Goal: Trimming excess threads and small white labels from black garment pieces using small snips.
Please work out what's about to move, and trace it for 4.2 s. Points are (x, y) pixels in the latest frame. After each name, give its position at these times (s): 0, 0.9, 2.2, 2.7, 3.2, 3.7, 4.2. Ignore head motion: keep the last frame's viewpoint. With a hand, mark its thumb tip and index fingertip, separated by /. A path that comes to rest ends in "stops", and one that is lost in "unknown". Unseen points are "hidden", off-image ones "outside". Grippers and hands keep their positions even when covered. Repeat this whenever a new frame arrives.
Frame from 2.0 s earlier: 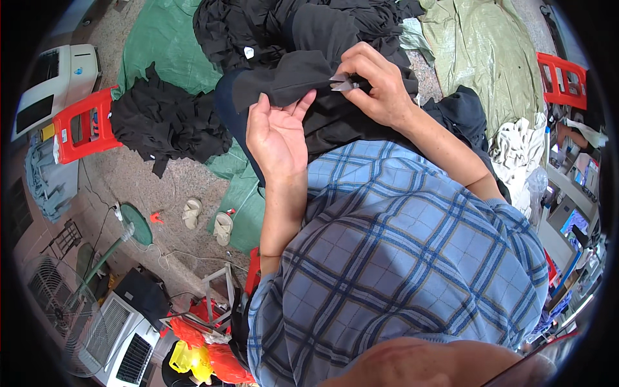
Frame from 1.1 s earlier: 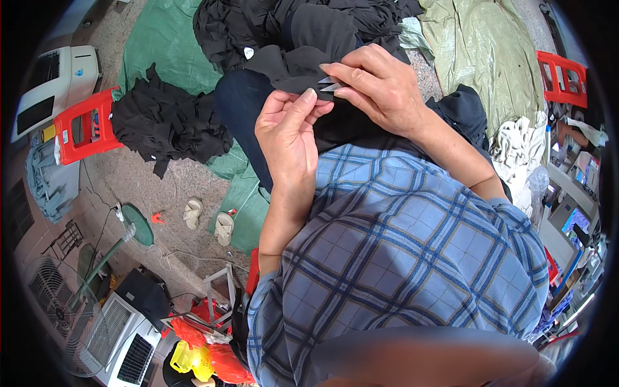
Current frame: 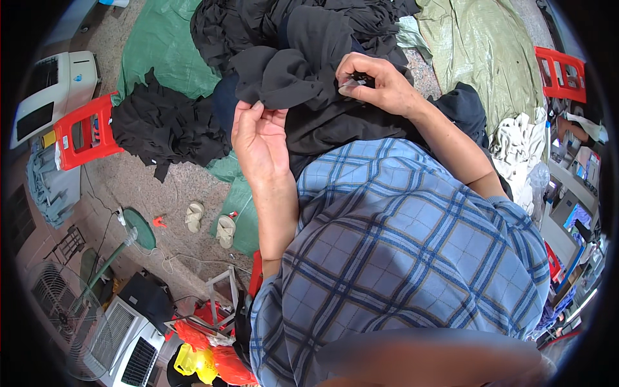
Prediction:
small metal thread snips: (352, 82) (381, 108) (449, 8) outside outside hidden hidden
black garment: (314, 92) (308, 108) (242, 52) (68, 157) (145, 116) (155, 130) (155, 130)
black garment: hidden hidden hidden outside outside outside (307, 138)
left hand: (257, 104)/(253, 90) (273, 135)/(266, 140) (27, 159)/(25, 165) (48, 233)/(51, 239) (183, 144)/(168, 146) (272, 15)/outside (249, 129)/(250, 125)
right hand: (347, 90)/(346, 83) (377, 113)/(373, 105) (432, 1)/(423, 6) (373, 14)/(370, 21) outside unknown

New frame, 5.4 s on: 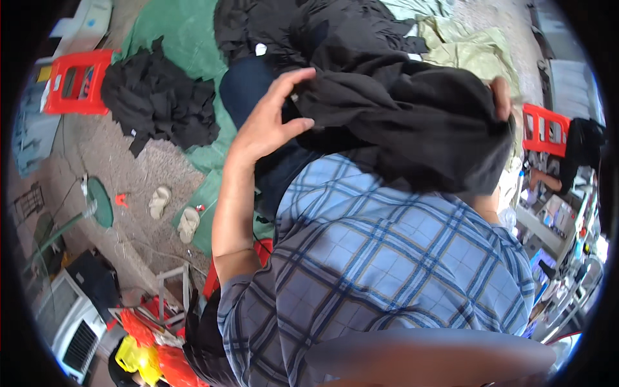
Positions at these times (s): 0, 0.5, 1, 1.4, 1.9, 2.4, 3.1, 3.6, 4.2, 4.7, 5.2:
small metal thread snips: hidden (427, 106) (432, 90) (435, 78) (507, 98) (464, 81) (435, 69) (435, 97) (382, 93) (389, 124) (355, 106)
black garment: (406, 116) (355, 93) (366, 52) (372, 66) (358, 64) (345, 84) (361, 77) (359, 87) (352, 81) (350, 76) (351, 68)
left hand: (309, 120)/(313, 74) (239, 64)/(261, 50) outside (348, 79)/(344, 74) (124, 65)/(153, 39) (250, 31)/(249, 30) (339, 91)/(339, 79) (343, 145)/(343, 141) (348, 132)/(348, 115) (321, 105)/(320, 100) (326, 108)/(318, 103)
right hand: (512, 112)/(499, 114) (420, 110)/(420, 103) (448, 26)/(444, 19) (426, 77)/(417, 73) (507, 109)/(491, 93) (458, 80)/(458, 76) (428, 71)/(432, 70) (425, 97)/(424, 87) (365, 105)/(372, 103) (374, 112)/(381, 103) (360, 116)/(361, 98)

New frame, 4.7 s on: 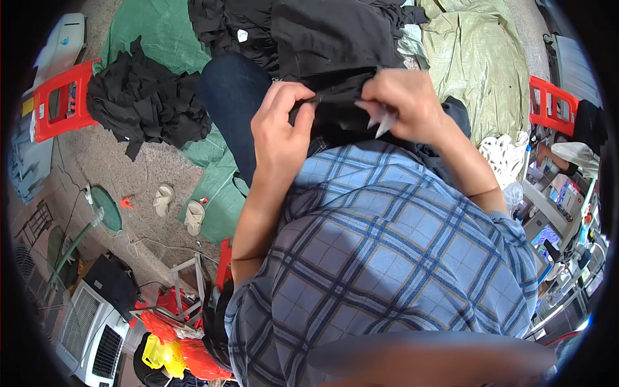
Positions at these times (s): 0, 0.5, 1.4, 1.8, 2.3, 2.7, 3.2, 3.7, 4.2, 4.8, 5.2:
small metal thread snips: (383, 118) (344, 102) (324, 98) (342, 93) (354, 88) (356, 90) (364, 112) (355, 102) (347, 96) (340, 96) (354, 81)
black garment: (337, 66) (336, 58) (332, 59) (331, 59) (330, 55) (330, 56) (333, 56) (329, 55) stops
left hand: (307, 101)/(306, 96) (313, 105)/(302, 102) (313, 103)/(301, 103) (313, 103)/(301, 101) (331, 104)/(321, 89) (351, 104)/(348, 92) (338, 101)/(337, 92) (340, 113)/(338, 97) (338, 105)/(340, 96) stops
right hand: (366, 104)/(373, 96) (350, 112)/(349, 93) (335, 108)/(341, 93) (340, 104)/(342, 81) (353, 88)/(348, 74) (355, 89)/(350, 78) (363, 110)/(357, 87) (351, 100)/(348, 91) (354, 101)/(358, 84) (353, 104)/(352, 85) (361, 87)/(358, 68)

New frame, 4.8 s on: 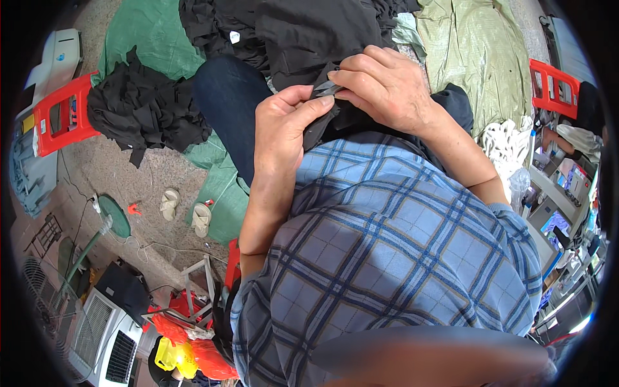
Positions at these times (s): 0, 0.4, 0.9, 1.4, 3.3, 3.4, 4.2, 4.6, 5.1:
small metal thread snips: (329, 89) (342, 73) (360, 96) (361, 81) (372, 73) (372, 73) (367, 72) (392, 63) (359, 53)
black garment: (312, 50) (311, 50) (317, 50) (321, 46) (340, 42) (340, 42) (339, 41) (337, 42) (334, 75)
left hand: (328, 97)/(328, 87) (327, 98)/(328, 90) (327, 82)/(336, 80) (340, 94)/(341, 84) (347, 78)/(356, 70) (347, 78)/(355, 70) (349, 79)/(352, 69) (349, 84)/(351, 75) (257, 126)/(269, 108)
right hand: (343, 96)/(341, 77) (350, 78)/(345, 59) (355, 84)/(355, 76) (363, 94)/(361, 69) (373, 85)/(386, 72) (373, 84)/(386, 72) (372, 84)/(382, 74) (386, 77)/(379, 51) (368, 67)/(348, 54)

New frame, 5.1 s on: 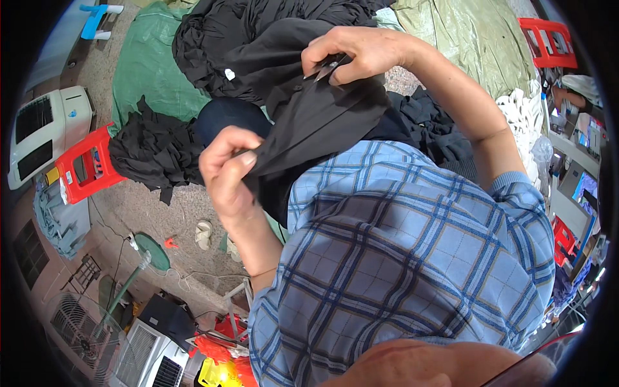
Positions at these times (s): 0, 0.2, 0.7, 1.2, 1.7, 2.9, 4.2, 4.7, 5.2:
small metal thread snips: (327, 68) (318, 74) (333, 79) (333, 106) (311, 93) (330, 82) (340, 101) (348, 74) (340, 87)
black garment: (305, 97) (301, 96) (295, 75) (289, 70) (287, 69) (289, 67) (305, 62) (296, 62) (300, 64)
left hand: (246, 158)/(254, 141) (256, 141)/(256, 134) (316, 100)/(305, 99) (296, 102)/(278, 113) (295, 101)/(275, 109) (317, 113)/(310, 117) (324, 99)/(318, 94) (331, 99)/(325, 97) (322, 96)/(317, 90)
right hand: (338, 79)/(318, 72) (322, 64)/(320, 58) (332, 77)/(329, 69) (333, 114)/(320, 96) (317, 100)/(314, 80) (319, 94)/(313, 71) (341, 114)/(336, 85) (329, 82)/(329, 86) (343, 94)/(347, 79)

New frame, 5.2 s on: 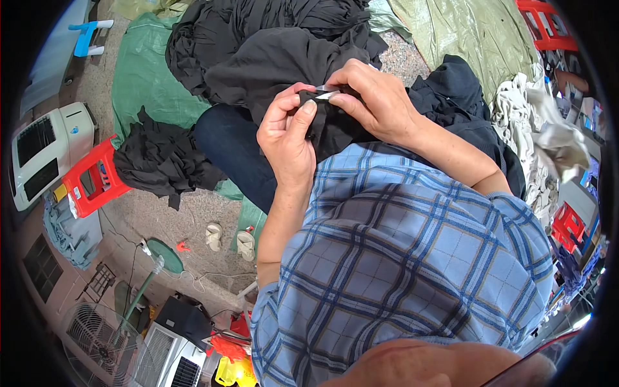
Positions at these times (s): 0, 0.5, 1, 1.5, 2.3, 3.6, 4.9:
small metal thread snips: (329, 92) (323, 95) (324, 96) (328, 93) (350, 86) (328, 96) (328, 54)
black garment: (285, 72) (286, 71) (284, 71) (282, 73) (276, 84) (290, 93) (300, 106)
left hand: (311, 104)/(305, 97) (316, 107)/(313, 96) (318, 105)/(312, 99) (316, 107)/(309, 99) (349, 118)/(352, 105) (296, 125)/(294, 122) (287, 152)/(282, 146)
right hand: (333, 99)/(336, 83) (330, 99)/(333, 85) (333, 99)/(337, 87) (332, 98)/(336, 86) (341, 94)/(341, 75) (344, 97)/(322, 95) (330, 69)/(326, 78)

